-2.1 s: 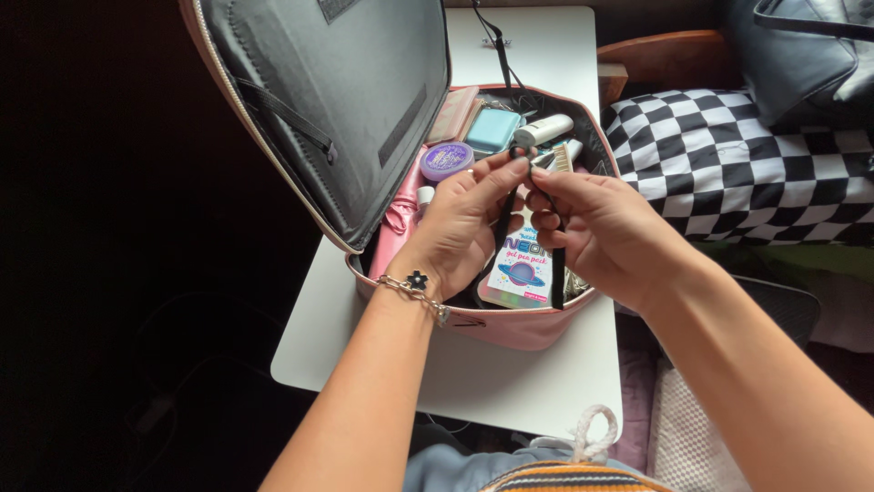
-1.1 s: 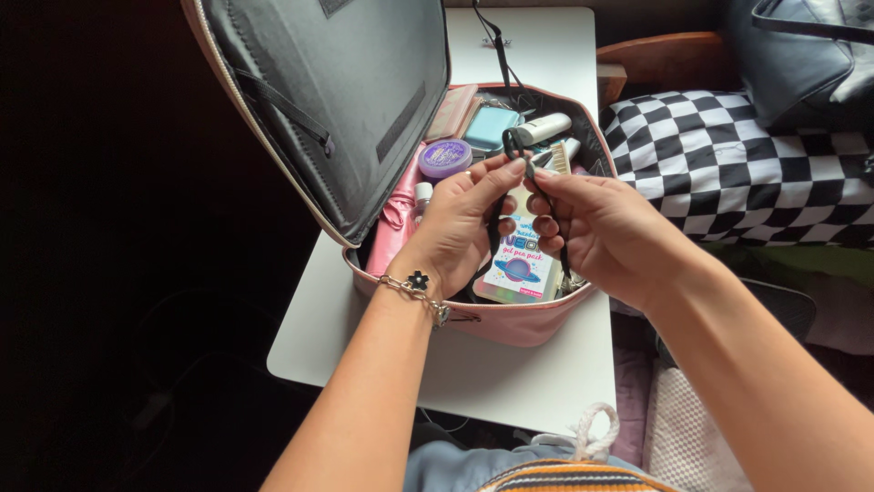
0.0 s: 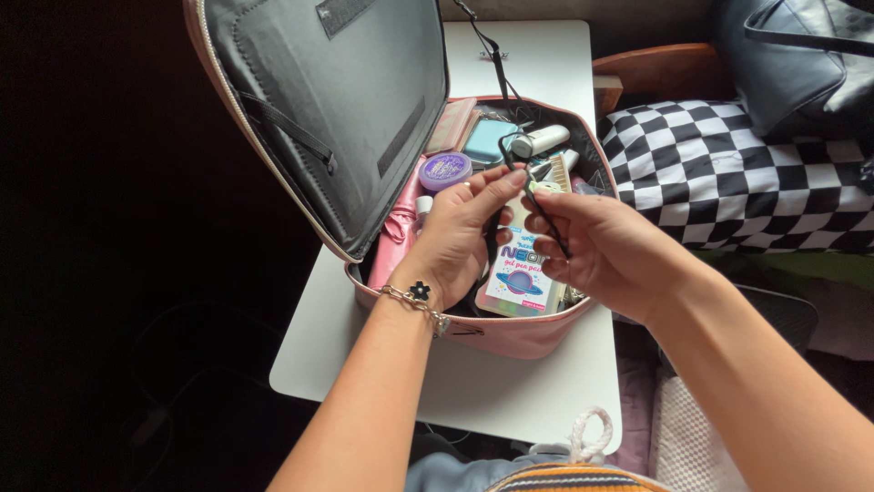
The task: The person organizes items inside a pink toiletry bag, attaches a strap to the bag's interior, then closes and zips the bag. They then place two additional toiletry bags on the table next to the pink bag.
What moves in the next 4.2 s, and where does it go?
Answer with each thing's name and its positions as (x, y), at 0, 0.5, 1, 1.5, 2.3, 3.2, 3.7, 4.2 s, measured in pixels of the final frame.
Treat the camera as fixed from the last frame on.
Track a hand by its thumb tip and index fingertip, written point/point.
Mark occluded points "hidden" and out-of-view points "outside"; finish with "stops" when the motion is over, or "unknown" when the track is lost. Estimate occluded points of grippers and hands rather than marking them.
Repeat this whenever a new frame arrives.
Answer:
long black strap with buckle clip: (523, 175) (517, 175) (520, 165) (516, 161) (517, 161) (529, 182) (538, 193) (538, 188)
left hand: (516, 178)/(519, 175) (507, 168)/(515, 165) (505, 167)/(512, 164) (502, 166)/(512, 164) (500, 161)/(507, 158) (518, 190)/(514, 163) (508, 191)/(507, 167) (514, 184)/(528, 200)
right hand: (544, 191)/(532, 205) (542, 193)/(527, 205) (545, 182)/(530, 189) (545, 191)/(530, 194) (546, 181)/(534, 187) (559, 193)/(545, 176) (570, 184)/(554, 184) (564, 183)/(547, 185)

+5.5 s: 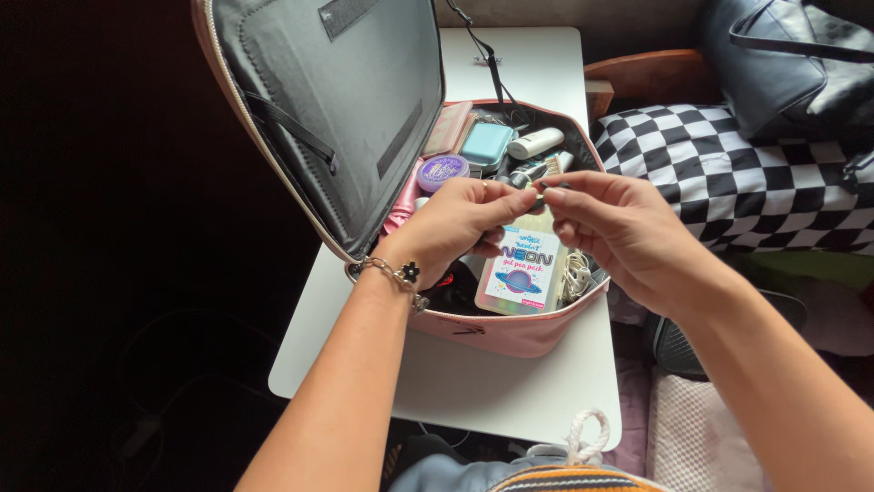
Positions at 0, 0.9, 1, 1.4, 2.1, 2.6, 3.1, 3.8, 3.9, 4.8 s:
long black strap with buckle clip: (538, 197) (547, 191) (550, 185) (563, 179) (540, 213) (533, 218) (541, 232) (538, 242) (539, 242) (527, 219)
left hand: (527, 198)/(526, 219) (567, 209)/(561, 188) (564, 199)/(560, 184) (552, 171)/(557, 170) (544, 185)/(542, 184) (535, 195)/(535, 189) (537, 209)/(545, 213) (530, 233)/(542, 219) (528, 235)/(540, 223) (508, 212)/(518, 186)
right hand: (560, 193)/(539, 191) (574, 197)/(560, 163) (580, 190)/(566, 158) (573, 180)/(571, 157) (570, 188)/(551, 169) (556, 199)/(539, 205) (555, 202)/(531, 226) (548, 221)/(525, 238) (550, 232)/(524, 241) (544, 224)/(535, 213)

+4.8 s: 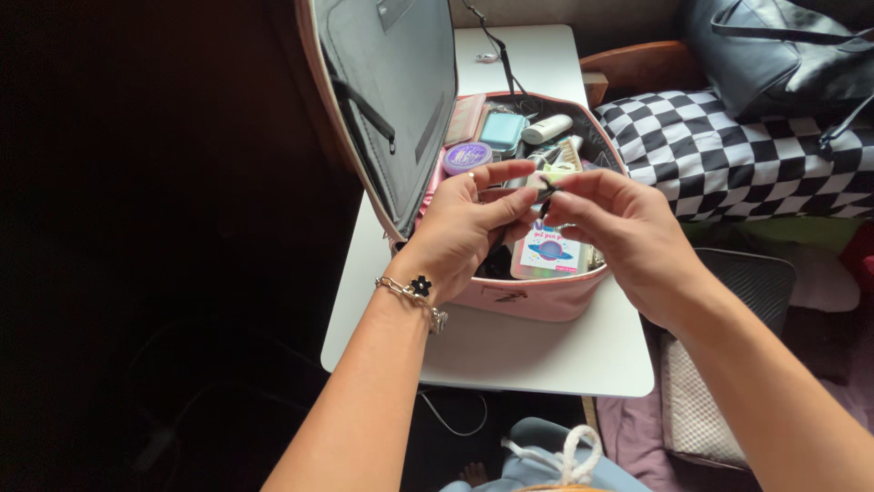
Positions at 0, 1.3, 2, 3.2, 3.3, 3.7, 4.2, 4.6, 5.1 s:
left hand: (529, 189)/(533, 169) (532, 205)/(524, 180) (532, 190)/(536, 206) (529, 185)/(536, 209) (526, 190)/(533, 207) (526, 193)/(535, 206) (521, 202)/(528, 213) (530, 189)/(531, 166) (556, 212)/(552, 180)
right hand: (562, 199)/(551, 191) (553, 212)/(542, 205) (567, 194)/(551, 185) (563, 191)/(547, 181) (569, 187)/(553, 180) (563, 189)/(550, 185) (564, 188)/(548, 185) (552, 196)/(537, 190) (573, 190)/(566, 179)

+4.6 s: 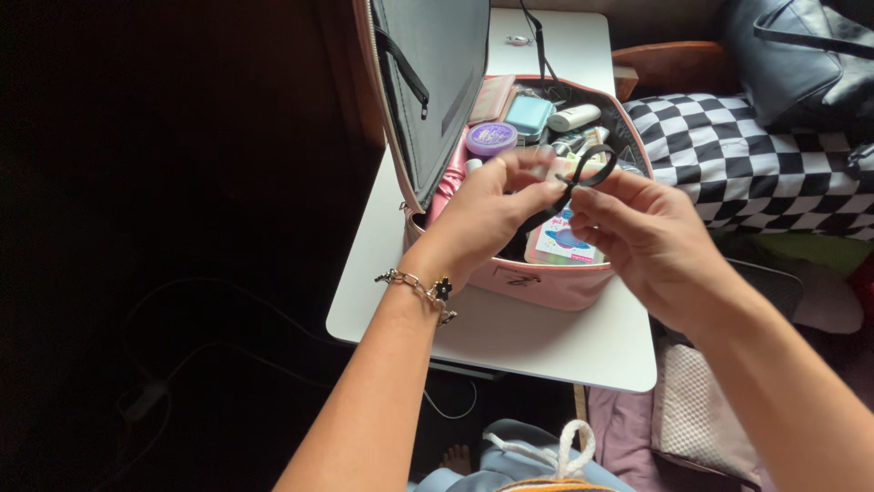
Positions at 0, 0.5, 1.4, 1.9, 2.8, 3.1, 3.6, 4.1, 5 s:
long black strap with buckle clip: (571, 184) (582, 186) (563, 186) (572, 196) (586, 164) (591, 169) (588, 169) (585, 165) (572, 190)
left hand: (565, 183)/(566, 161) (588, 209)/(586, 178) (579, 201)/(551, 147) (584, 209)/(572, 158) (576, 169)/(583, 187) (570, 179)/(576, 199) (568, 178)/(578, 191) (570, 175)/(578, 183) (570, 182)/(569, 166)
right hand: (586, 193)/(570, 186) (607, 190)/(600, 178) (590, 194)/(564, 175) (592, 197)/(575, 190) (610, 165)/(586, 162) (619, 161)/(598, 156) (612, 167)/(593, 166) (599, 170)/(583, 172) (610, 196)/(615, 185)

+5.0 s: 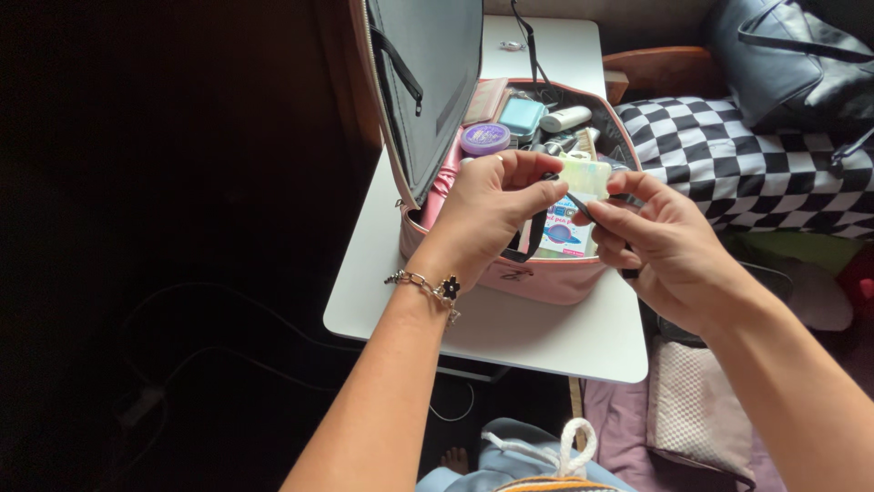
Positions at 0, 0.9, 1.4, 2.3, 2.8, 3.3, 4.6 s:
left hand: (562, 185)/(561, 169) (567, 188)/(573, 195) (565, 189)/(571, 203) (561, 189)/(558, 161) (572, 195)/(572, 184) (579, 219)/(570, 179) (560, 193)/(561, 197)
right hand: (602, 199)/(606, 188) (596, 187)/(574, 170) (589, 189)/(570, 173) (588, 199)/(571, 186) (600, 203)/(592, 178) (597, 203)/(568, 170) (583, 185)/(563, 177)

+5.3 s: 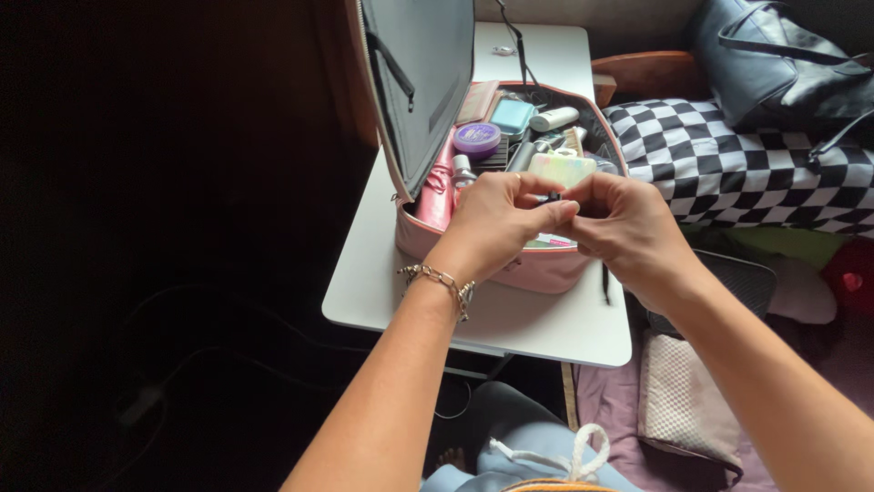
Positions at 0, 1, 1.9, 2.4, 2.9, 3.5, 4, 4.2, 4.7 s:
long black strap with buckle clip: (554, 198) (580, 193) (465, 155) (448, 155) (450, 158) (450, 160) (449, 157) (463, 153) (444, 195)
short black strap with buckle socket: (395, 68) (395, 68) (395, 68) (381, 55) (386, 68) (389, 74) (389, 81) (387, 79) (381, 97)
left hand: (568, 212)/(561, 197) (567, 188)/(550, 163) (402, 143)/(392, 124) (410, 96)/(412, 119) (415, 98)/(419, 126) (419, 102)/(420, 131) (418, 100)/(420, 127) (405, 90)/(411, 129) (370, 125)/(326, 105)
right hand: (554, 208)/(556, 216) (601, 177)/(576, 195) (466, 127)/(448, 131) (453, 132)/(442, 133) (451, 127)/(441, 133) (450, 126)/(440, 136) (447, 121)/(439, 132) (455, 119)/(443, 133) (510, 160)/(503, 157)

